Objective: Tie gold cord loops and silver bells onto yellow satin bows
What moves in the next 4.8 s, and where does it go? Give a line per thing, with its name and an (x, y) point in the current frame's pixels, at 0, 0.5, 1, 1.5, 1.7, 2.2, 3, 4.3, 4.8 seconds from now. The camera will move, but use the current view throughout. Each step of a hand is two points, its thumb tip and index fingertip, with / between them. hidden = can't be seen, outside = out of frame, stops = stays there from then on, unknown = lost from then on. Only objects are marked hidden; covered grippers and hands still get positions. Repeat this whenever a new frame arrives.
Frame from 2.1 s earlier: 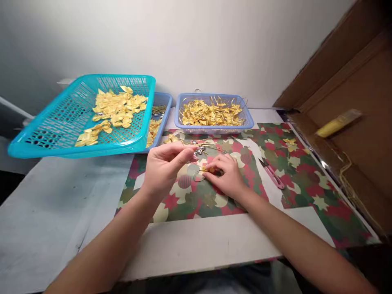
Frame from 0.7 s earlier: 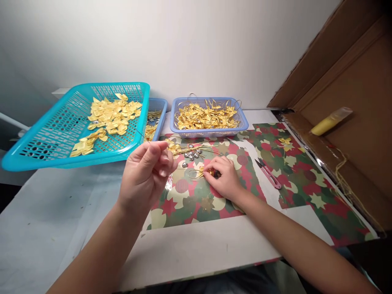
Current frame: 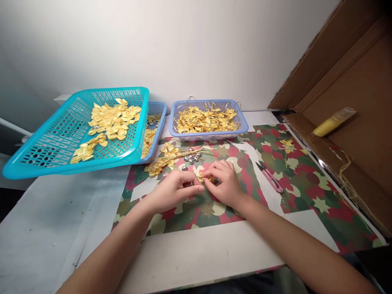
yellow satin bow with gold cord loop: (203, 177) (204, 179) (203, 179) (205, 177) (205, 177) (205, 177) (205, 177) (209, 175) (208, 189)
pink thread snips: (269, 176) (269, 176) (269, 176) (269, 176) (270, 173) (220, 171) (213, 174) (238, 162) (238, 162)
needle with thin thread: (201, 187) (195, 176) (196, 178) (197, 173) (196, 173) (196, 173) (196, 173) (187, 182) hidden
left hand: (205, 187)/(197, 197) (195, 175)/(190, 184) (197, 178)/(190, 191) (197, 173)/(191, 185) (196, 173)/(190, 184) (196, 172)/(190, 183) (197, 172)/(191, 184) (188, 179)/(181, 186) (202, 184)/(203, 199)
right hand: (206, 177)/(204, 180) (207, 177)/(206, 182) (207, 179)/(207, 184) (247, 166)/(252, 162) (266, 174)/(276, 178) (220, 168)/(228, 177) (211, 175)/(222, 178) (214, 173)/(215, 178) (215, 183)/(215, 188)

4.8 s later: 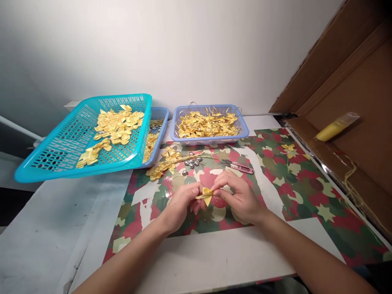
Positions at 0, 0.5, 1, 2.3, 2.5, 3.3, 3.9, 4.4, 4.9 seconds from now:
left hand: (202, 189)/(202, 205) (206, 194)/(199, 209) (208, 198)/(199, 211) (206, 194)/(202, 208) (209, 192)/(204, 208) (208, 192)/(207, 199) (212, 197)/(208, 200) (211, 201)/(204, 206) (203, 188)/(205, 181)
right hand: (214, 189)/(214, 194) (211, 204)/(215, 201) (216, 193)/(216, 198) (215, 193)/(224, 206) (216, 190)/(222, 202) (215, 190)/(221, 203) (223, 200)/(223, 208) (220, 196)/(218, 201) (217, 195)/(213, 195)

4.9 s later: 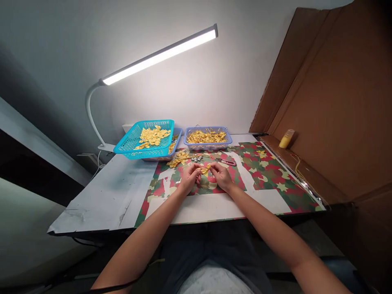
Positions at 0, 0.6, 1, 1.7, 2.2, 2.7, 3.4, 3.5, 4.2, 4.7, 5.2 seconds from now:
pink thread snips: (227, 162) (227, 162) (227, 162) (228, 159) (218, 171) stops
left hand: (202, 166)/(204, 165) (210, 174)/(206, 168) (213, 173)/(204, 169) (211, 174)/(211, 169) (210, 178)/(211, 169) (209, 178)/(211, 167) (210, 176)/(209, 168) (210, 175)/(209, 167) (208, 176)/(210, 163) stops
right hand: (210, 167)/(208, 170) (210, 168)/(210, 173) (211, 167)/(209, 171) (228, 161)/(228, 160) (220, 170)/(219, 170) (221, 172)/(220, 171) (221, 172)/(217, 168) (221, 172)/(217, 168) (220, 171)/(219, 169) stops

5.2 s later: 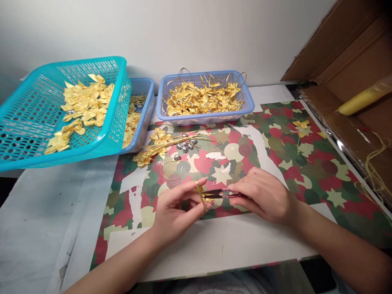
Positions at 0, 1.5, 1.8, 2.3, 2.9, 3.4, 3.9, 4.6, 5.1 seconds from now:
yellow satin bow with gold cord loop: (204, 196) (205, 195) (205, 195) (205, 195) (173, 164) (193, 83) hidden hidden hidden
pink thread snips: (225, 194) (228, 193) (231, 192) (230, 189) (249, 146) (246, 152) stops
left hand: (208, 203)/(210, 178) (209, 203)/(210, 180) (209, 203)/(211, 180) (210, 203)/(210, 180) (179, 178)/(179, 186) (199, 93)/(195, 85) (210, 107)/(208, 101) (179, 189)/(172, 182) (180, 179)/(179, 181)
right hand: (234, 201)/(229, 193) (235, 201)/(231, 193) (236, 200)/(233, 191) (237, 197)/(234, 187) (242, 148)/(244, 145) (236, 146)/(238, 147) (236, 148)/(238, 148) (222, 165)/(220, 165) (193, 166)/(194, 171)

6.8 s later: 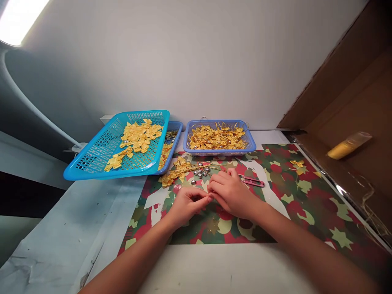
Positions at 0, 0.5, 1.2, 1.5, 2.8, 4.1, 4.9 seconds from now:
left hand: (214, 199)/(212, 203) (207, 193)/(204, 201) (201, 196)/(197, 203) (203, 198)/(197, 205) (204, 187)/(198, 200) (200, 182)/(192, 196) (204, 198)/(205, 191)
right hand: (211, 190)/(212, 196) (205, 198)/(212, 201) (209, 191)/(212, 197) (208, 190)/(211, 197) (209, 189)/(209, 194) (204, 196)/(207, 201) (207, 194)/(211, 199)

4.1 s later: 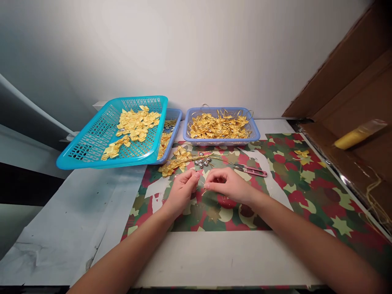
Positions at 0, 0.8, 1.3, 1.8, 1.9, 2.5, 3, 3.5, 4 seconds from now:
left hand: (201, 172)/(193, 185) (205, 188)/(206, 181) (200, 179)/(200, 181) (209, 185)/(208, 183) (208, 184)/(208, 184) (204, 183)/(207, 175) (205, 180)/(195, 195) (203, 178)/(193, 193) (200, 176)/(190, 189)
right hand: (205, 186)/(208, 191) (208, 184)/(212, 188) (209, 182)/(213, 188) (210, 182)/(214, 188) (210, 182)/(215, 188) (210, 183)/(215, 189) (212, 188)/(215, 194) stops

